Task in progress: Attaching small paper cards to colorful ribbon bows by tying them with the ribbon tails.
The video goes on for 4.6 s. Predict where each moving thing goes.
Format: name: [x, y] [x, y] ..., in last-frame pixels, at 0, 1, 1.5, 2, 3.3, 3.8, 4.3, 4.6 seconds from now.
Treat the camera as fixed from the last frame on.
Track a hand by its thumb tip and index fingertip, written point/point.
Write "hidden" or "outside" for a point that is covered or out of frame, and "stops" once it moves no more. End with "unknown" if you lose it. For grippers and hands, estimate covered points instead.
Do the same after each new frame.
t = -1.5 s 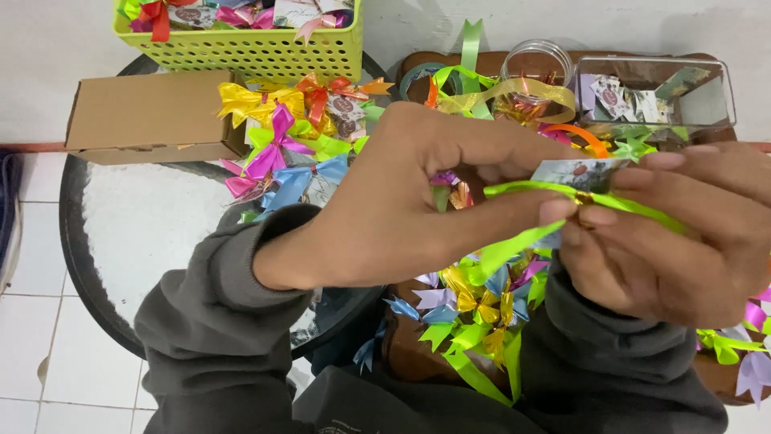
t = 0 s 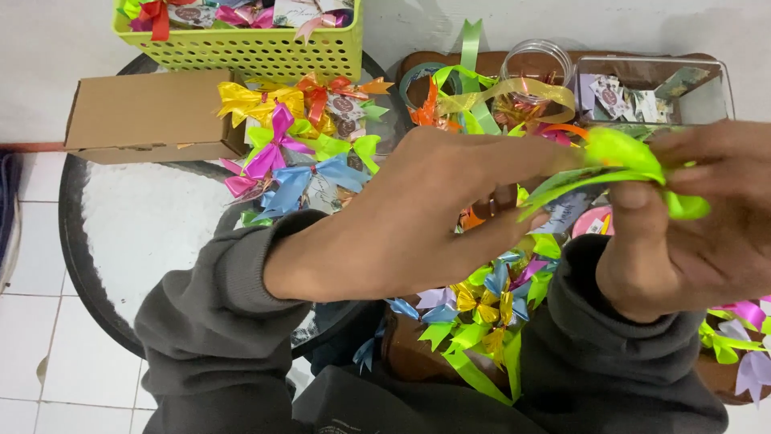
neon green ribbon bow: [617, 166] [584, 172] [591, 191] [558, 190] [575, 191] [585, 192] [607, 177] [613, 175]
small card with handwritten lettering: [561, 213] [569, 202] [558, 215] [549, 226] [553, 219] [540, 210] [550, 194] [554, 199]
left hand: [542, 207]/[593, 167] [547, 203]/[600, 134] [531, 185]/[616, 146] [586, 249]/[615, 156] [557, 205]/[575, 186] [568, 168]/[573, 158] [564, 176]/[592, 112] [554, 182]/[592, 131]
right hand: [622, 185]/[670, 183] [627, 174]/[626, 165] [635, 171]/[639, 160] [595, 184]/[627, 178] [576, 188]/[596, 165] [567, 184]/[586, 174] [581, 164]/[611, 155] [583, 164]/[623, 150]

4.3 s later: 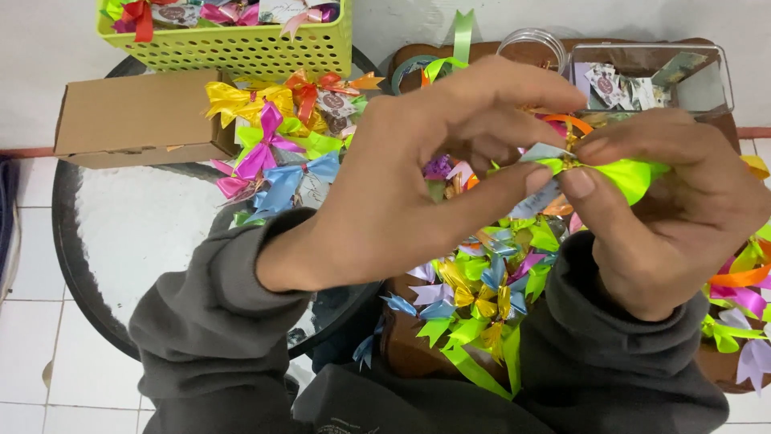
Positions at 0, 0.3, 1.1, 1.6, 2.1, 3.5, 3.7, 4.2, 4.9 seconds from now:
neon green ribbon bow: [596, 172] [601, 170] [555, 190] [556, 187] [579, 184] [584, 179] [590, 185] [569, 203] [558, 207]
small card with handwritten lettering: [538, 190] [543, 196] [539, 209] [539, 207] [539, 212] [557, 245] [557, 245] [528, 239] [528, 229]
left hand: [550, 173]/[574, 107] [540, 179]/[575, 127] [534, 156]/[565, 131] [531, 173]/[556, 79] [534, 162]/[553, 157] [552, 242]/[532, 163] [555, 225]/[533, 186] [527, 199]/[530, 190] [531, 201]/[532, 199]
right hand: [571, 159]/[602, 148] [574, 159]/[613, 143] [550, 171]/[569, 172] [551, 163]/[561, 161] [553, 159]/[566, 158] [557, 193]/[572, 143] [555, 195]/[570, 158] [541, 204]/[567, 171] [534, 207]/[589, 162]

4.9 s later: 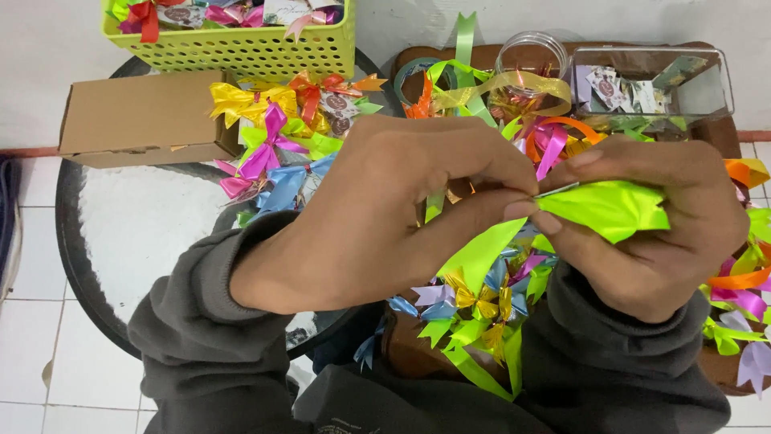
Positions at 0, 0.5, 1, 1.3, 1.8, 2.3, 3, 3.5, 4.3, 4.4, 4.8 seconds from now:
neon green ribbon bow: [560, 207] [558, 205] [565, 198] [567, 205] [570, 208] [580, 211] [595, 188] [585, 193] [574, 166] [575, 164] [584, 173]
small card with handwritten lettering: [530, 229] [523, 236] hidden hidden hidden hidden [550, 217] [578, 161] hidden hidden hidden
left hand: [535, 201]/[535, 199] [527, 198]/[531, 195] [531, 192]/[544, 188] [531, 200]/[544, 194] [521, 206]/[547, 187] [518, 223]/[550, 200] [531, 204]/[547, 184] [527, 173]/[544, 164] [532, 184]/[552, 152] [529, 187]/[549, 151] [552, 169]/[556, 160]
right hand: [536, 208]/[591, 163] [540, 211]/[573, 167] [535, 203]/[553, 177] [540, 214]/[555, 203] [540, 215]/[553, 200] [542, 219]/[560, 206] [618, 197]/[643, 154] [581, 195]/[627, 196] [524, 207]/[558, 208] [518, 209]/[548, 206] [562, 209]/[581, 166]

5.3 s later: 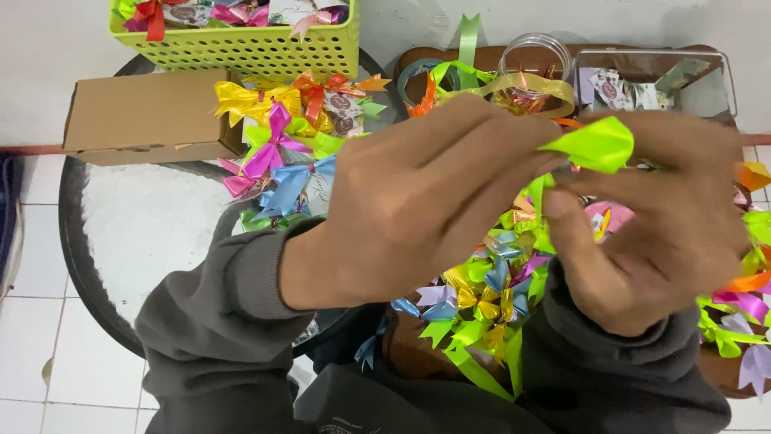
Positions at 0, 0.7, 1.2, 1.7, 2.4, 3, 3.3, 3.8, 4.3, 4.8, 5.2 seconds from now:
neon green ribbon bow: [584, 149] [583, 178] [590, 185] [571, 171] [575, 184] [574, 184] [564, 180] [568, 183] [557, 173] [549, 177] [508, 157]
small card with handwritten lettering: hidden hidden hidden hidden hidden hidden hidden hidden [539, 205] [536, 204] [507, 190]
left hand: [538, 171]/[551, 138] [527, 181]/[551, 159] [536, 199]/[557, 165] [509, 180]/[533, 153] [518, 195]/[535, 164] [536, 202]/[543, 153] [528, 207]/[548, 152] [532, 204]/[559, 157] [532, 196]/[555, 148] [519, 190]/[543, 157] [486, 169]/[517, 129]
right hand: [554, 187]/[563, 180] [529, 226]/[545, 213] [561, 215]/[666, 185] [555, 246]/[576, 212] [553, 220]/[561, 235] [563, 217]/[615, 187] [565, 190]/[603, 169] [535, 208]/[588, 168] [573, 204]/[621, 160] [528, 225]/[602, 151] [517, 229]/[626, 100]

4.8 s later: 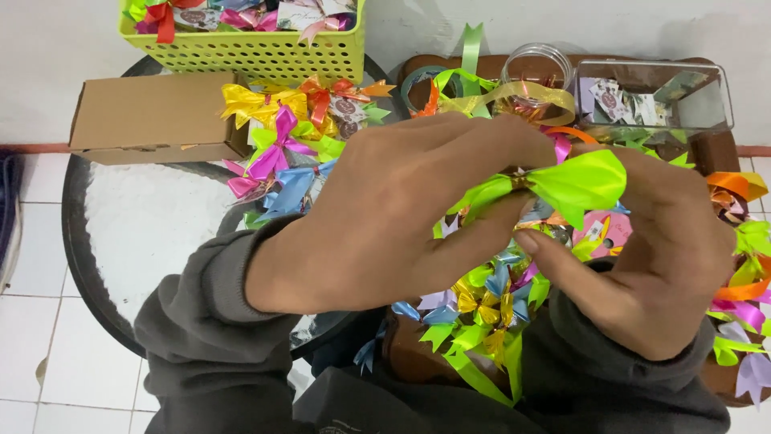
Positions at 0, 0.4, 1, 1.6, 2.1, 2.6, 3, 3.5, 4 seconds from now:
neon green ribbon bow: [548, 183] [507, 164] [317, 127] [267, 146] [258, 151] stops
small card with handwritten lettering: [536, 210] [507, 196] [314, 160] [270, 172] [265, 177] stops
left hand: [520, 194]/[544, 163] [488, 174]/[519, 137] [316, 141]/[318, 111] [256, 148]/[239, 118] [387, 174]/[387, 194] [457, 312]/[456, 300] [441, 304]/[437, 299] [430, 304]/[437, 296] [435, 303]/[437, 296]
right hand: [528, 230]/[600, 159] [517, 233]/[622, 110] [575, 246]/[675, 119] [586, 245]/[656, 126] [650, 185]/[718, 94] [690, 96]/[705, 64] [709, 60]/[714, 55] [632, 99]/[654, 105] [640, 89]/[657, 97]

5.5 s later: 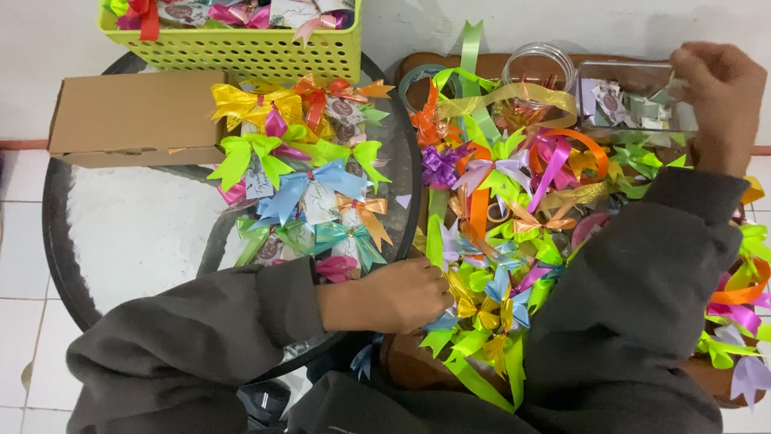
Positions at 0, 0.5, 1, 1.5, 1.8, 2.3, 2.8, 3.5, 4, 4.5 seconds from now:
gray-green and gold paper card: [677, 89] [677, 72] [546, 156] [438, 225] [454, 292] [463, 301] [455, 300] [458, 293] [454, 289] [457, 286]
long neon green ribbon strip: [435, 231] [435, 231] hidden hidden hidden [428, 209] [493, 166] [550, 131] stops
left hand: [430, 308]/[433, 301] [458, 318]/[469, 305] [459, 257]/[468, 260] [434, 248]/[435, 242] [449, 305]/[434, 300] [445, 303]/[427, 314] [451, 309]/[426, 314] [450, 304]/[426, 306] [452, 299]/[426, 304] [456, 296]/[426, 303]
right hand: [676, 52]/[680, 50] [734, 71]/[667, 18] [454, 270]/[419, 212] [456, 282]/[490, 243] [447, 236]/[454, 246] [443, 222]/[450, 237] [513, 203]/[541, 201] [533, 174]/[567, 193] [436, 259]/[440, 253] [436, 251]/[457, 254]

